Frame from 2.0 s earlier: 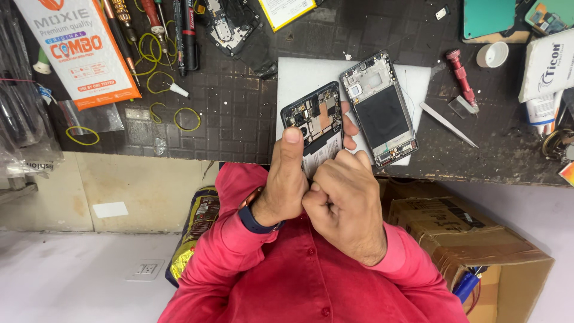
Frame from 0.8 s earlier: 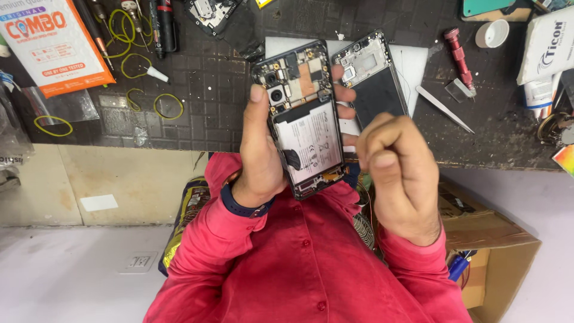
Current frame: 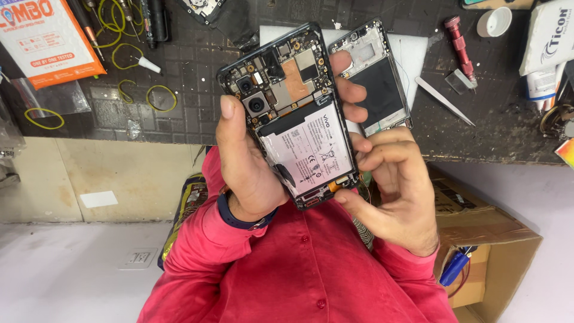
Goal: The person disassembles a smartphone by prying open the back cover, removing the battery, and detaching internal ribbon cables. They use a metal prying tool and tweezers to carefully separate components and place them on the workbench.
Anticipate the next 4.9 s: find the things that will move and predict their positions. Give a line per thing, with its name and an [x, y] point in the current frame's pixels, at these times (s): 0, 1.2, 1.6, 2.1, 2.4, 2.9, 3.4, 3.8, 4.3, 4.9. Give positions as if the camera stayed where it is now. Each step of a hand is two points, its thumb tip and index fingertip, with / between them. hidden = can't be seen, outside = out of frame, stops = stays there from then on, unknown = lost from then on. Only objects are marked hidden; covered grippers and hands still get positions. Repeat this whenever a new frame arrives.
opened smartphone body: [291, 117] [303, 124] [313, 134] [317, 177] [320, 176] [310, 164] [326, 141] [356, 113] [313, 87] [318, 69]
white phone battery: [307, 148] [315, 150] [325, 149] [328, 186] [331, 179] [320, 171] [341, 145] [361, 122] [324, 117] [331, 93]
left hand: [220, 92]/[332, 65] [288, 178]/[322, 84] [317, 156]/[335, 110] [317, 199]/[337, 135] [322, 195]/[341, 147] [310, 180]/[331, 135] [336, 164]/[336, 100] [366, 137]/[376, 93] [273, 73]/[332, 20] [290, 66]/[323, 7]
right hand: [337, 198]/[367, 162] [303, 195]/[320, 168] [314, 201]/[322, 188] [318, 228]/[321, 230] [329, 231]/[328, 234] [320, 220]/[326, 209] [318, 203]/[321, 193] [347, 184]/[338, 176] [401, 154]/[399, 158] [317, 135]/[338, 116]

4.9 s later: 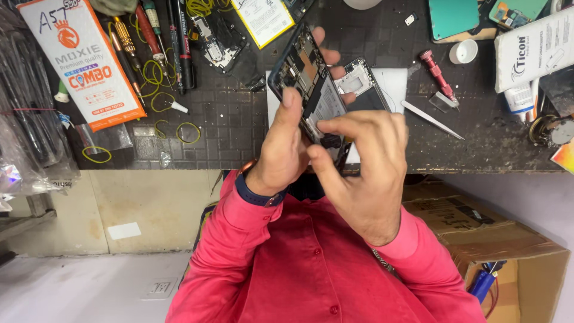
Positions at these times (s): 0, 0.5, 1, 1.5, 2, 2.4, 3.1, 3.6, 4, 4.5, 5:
opened smartphone body: [311, 94] [306, 101] [322, 95] [314, 92] [321, 97] [322, 102] [313, 99] [314, 89] [317, 98] [296, 99] [291, 107]
white phone battery: [324, 112] [325, 117] [335, 114] [323, 115] [329, 115] [331, 120] [324, 122] [323, 111] [329, 119] [322, 112] [348, 111]
left hand: [287, 93]/[312, 48] [295, 105]/[295, 57] [303, 111]/[317, 48] [300, 132]/[321, 48] [306, 125]/[326, 64] [309, 105]/[333, 75] [297, 114]/[325, 80] [308, 107]/[309, 54] [313, 109]/[320, 65] [262, 73]/[257, 51] [295, 100]/[293, 64]
right hand: [315, 147]/[329, 129] [314, 145]/[323, 139] [307, 141]/[305, 140] [314, 153]/[337, 126] [316, 159]/[322, 153] [326, 156]/[335, 161] [319, 156]/[333, 167] [324, 151]/[326, 143] [332, 157]/[341, 159] [345, 134]/[354, 145] [393, 104]/[380, 124]

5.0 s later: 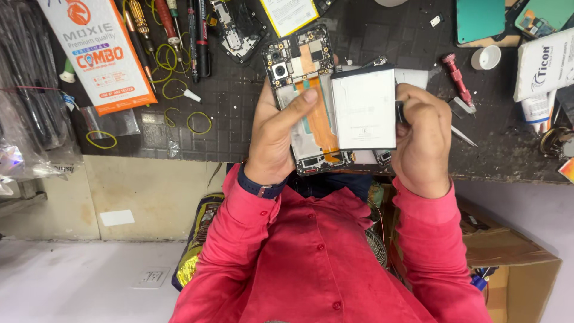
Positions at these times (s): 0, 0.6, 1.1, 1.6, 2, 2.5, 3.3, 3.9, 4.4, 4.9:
opened smartphone body: [308, 99] [313, 104] [319, 115] [328, 121] [324, 123] [334, 132] [308, 117] [331, 104] [325, 101] [325, 101]
white phone battery: [364, 108] [381, 112] [386, 119] [391, 123] [384, 128] [397, 139] [513, 143] [501, 132] stops
clear plastic film: hidden hidden hidden hidden hidden hidden [315, 137] [333, 119] [328, 115] [329, 115]
left hand: [313, 92]/[312, 55] [338, 113]/[318, 64] [344, 122]/[321, 80] [349, 132]/[347, 89] [346, 123]/[344, 103] [354, 135]/[353, 113] [322, 114]/[319, 85] [303, 82]/[344, 60] [293, 77]/[336, 61] [298, 81]/[337, 62]
right hand: [411, 103]/[396, 122] [375, 108]/[378, 93] [395, 111]/[390, 93] [389, 124]/[380, 93] [373, 132]/[369, 110] [404, 153]/[398, 138] [497, 168]/[515, 135] [488, 161]/[511, 125] [511, 158]/[534, 139] [439, 144]/[445, 141]

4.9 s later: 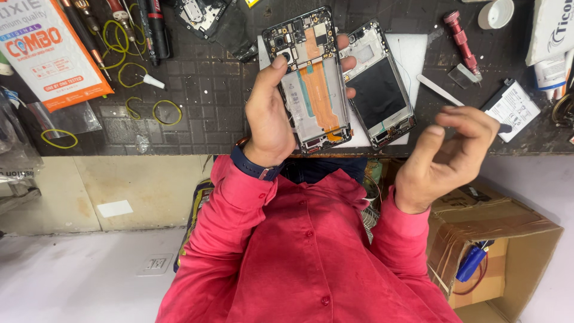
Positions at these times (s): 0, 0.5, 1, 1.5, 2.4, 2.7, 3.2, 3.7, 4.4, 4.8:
clear plastic film: [315, 97] [316, 100] [316, 100] [317, 101] [315, 101] [316, 102] [315, 104] [313, 105] [303, 115] [304, 119]
left hand: [277, 58]/[322, 34] [285, 57]/[331, 40] [288, 63]/[329, 38] [298, 65]/[337, 42] [274, 52]/[336, 45] [275, 51]/[330, 51] [271, 51]/[334, 53] [267, 50]/[331, 49] [251, 58]/[325, 50] [247, 54]/[321, 48]
right hand: [439, 125]/[446, 121] [416, 108]/[412, 109] [377, 103]/[375, 97] [346, 99]/[355, 83] [338, 80]/[350, 81] [342, 89]/[346, 88] [329, 99]/[337, 95] [331, 90]/[332, 88] [316, 129]/[316, 122] [324, 126]/[325, 121]

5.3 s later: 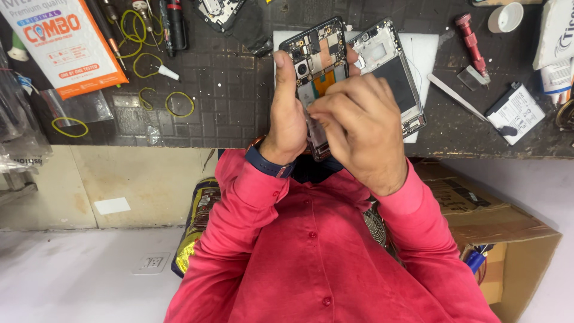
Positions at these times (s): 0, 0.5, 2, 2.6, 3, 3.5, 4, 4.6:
clear plastic film: [314, 124] [323, 128] [329, 107] [331, 129] [346, 116] [377, 132] [321, 213] [416, 208]
left hand: [273, 55]/[340, 50] [264, 42]/[342, 48] [255, 45]/[335, 42] [256, 44]/[335, 46] [257, 43]/[328, 42] [261, 44]/[341, 61] [262, 49]/[335, 45] [268, 44]/[340, 42]
right hand: [313, 113]/[316, 107] [333, 131]/[338, 127] [357, 122]/[358, 94] [354, 112]/[358, 113] [370, 123]/[370, 123] [424, 137]/[409, 134] [374, 214]/[365, 222] [473, 186]/[453, 186]

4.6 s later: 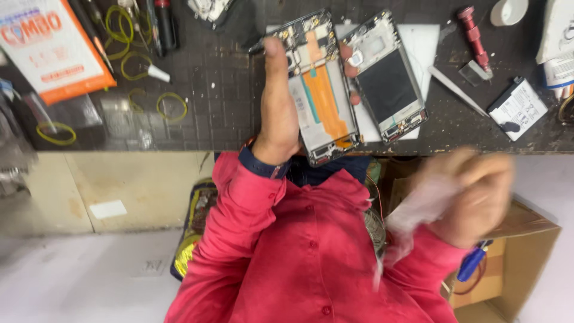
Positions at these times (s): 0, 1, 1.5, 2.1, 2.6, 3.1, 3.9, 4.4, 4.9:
opened smartphone body: [314, 88] [325, 100] [324, 107] [328, 99] [324, 103] [328, 102] [327, 100] [330, 104] [331, 104]
left hand: [257, 43]/[332, 39] [279, 32]/[362, 48] [277, 33]/[362, 53] [283, 31]/[363, 43] [294, 34]/[353, 49] [309, 41]/[356, 43] [310, 40]/[355, 44] [329, 54]/[356, 52] [325, 52]/[357, 51]
right hand: [475, 184]/[454, 184] [406, 119]/[431, 111] unknown

